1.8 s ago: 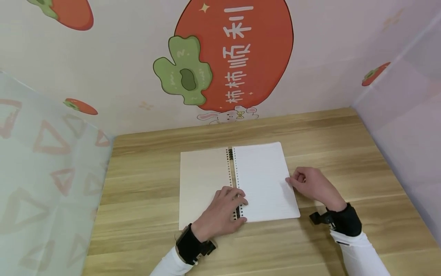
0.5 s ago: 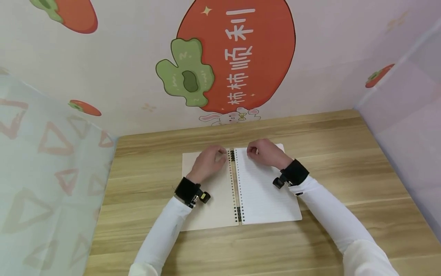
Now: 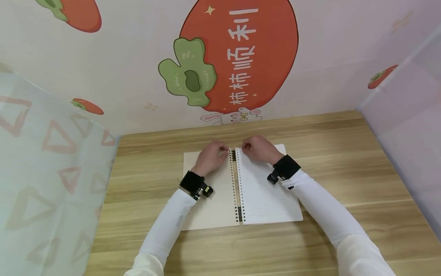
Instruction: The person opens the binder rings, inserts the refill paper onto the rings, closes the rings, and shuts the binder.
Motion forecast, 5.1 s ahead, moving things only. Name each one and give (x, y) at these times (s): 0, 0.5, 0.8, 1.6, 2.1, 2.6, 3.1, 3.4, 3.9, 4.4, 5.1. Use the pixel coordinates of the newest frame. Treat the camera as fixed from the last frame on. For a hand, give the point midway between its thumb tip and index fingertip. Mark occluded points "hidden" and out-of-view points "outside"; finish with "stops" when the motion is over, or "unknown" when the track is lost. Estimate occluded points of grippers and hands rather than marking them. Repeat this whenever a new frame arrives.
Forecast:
right hand: (240, 151) (235, 150) (234, 151) (233, 150) stops

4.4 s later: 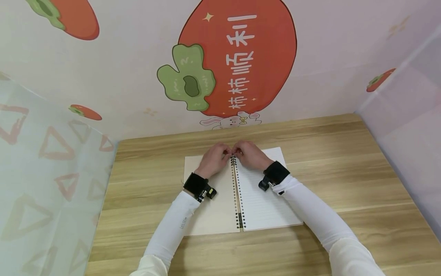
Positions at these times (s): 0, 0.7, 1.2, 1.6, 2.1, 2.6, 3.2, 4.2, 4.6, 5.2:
left hand: (227, 156) (227, 156) (226, 158) (226, 163) (228, 167) (228, 167) (228, 167) (224, 169) (225, 179) (228, 197)
right hand: (230, 154) (230, 155) (233, 156) (234, 160) (234, 165) (233, 166) (233, 166) (235, 168) (238, 178) (242, 197)

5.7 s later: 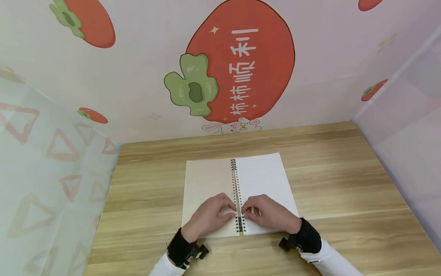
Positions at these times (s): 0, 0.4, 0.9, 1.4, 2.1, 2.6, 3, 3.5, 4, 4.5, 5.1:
left hand: (231, 214) (234, 220) (233, 219) (233, 219) (234, 219) (235, 219) (235, 219) (235, 219) (235, 218) (234, 219) (235, 228)
right hand: (240, 216) (239, 220) (240, 217) (241, 219) (238, 219) (238, 219) (237, 218) (238, 218) (238, 218) (240, 218) (242, 229)

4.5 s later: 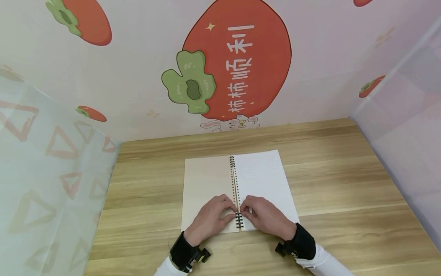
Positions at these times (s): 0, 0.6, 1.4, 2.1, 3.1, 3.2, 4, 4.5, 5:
left hand: (233, 216) (233, 225) (233, 231) (234, 231) unknown
right hand: (238, 215) (241, 225) (240, 230) (240, 230) (240, 230) (241, 230) (275, 192) stops

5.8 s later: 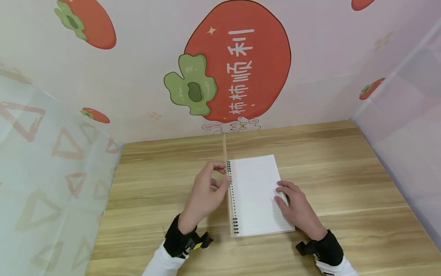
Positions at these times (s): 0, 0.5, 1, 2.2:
tan binder cover: (228, 189) (242, 189) (251, 188) (252, 192)
left hand: (225, 174) (246, 175) (263, 176) (279, 186)
right hand: (273, 196) (274, 197) (275, 197) (283, 191)

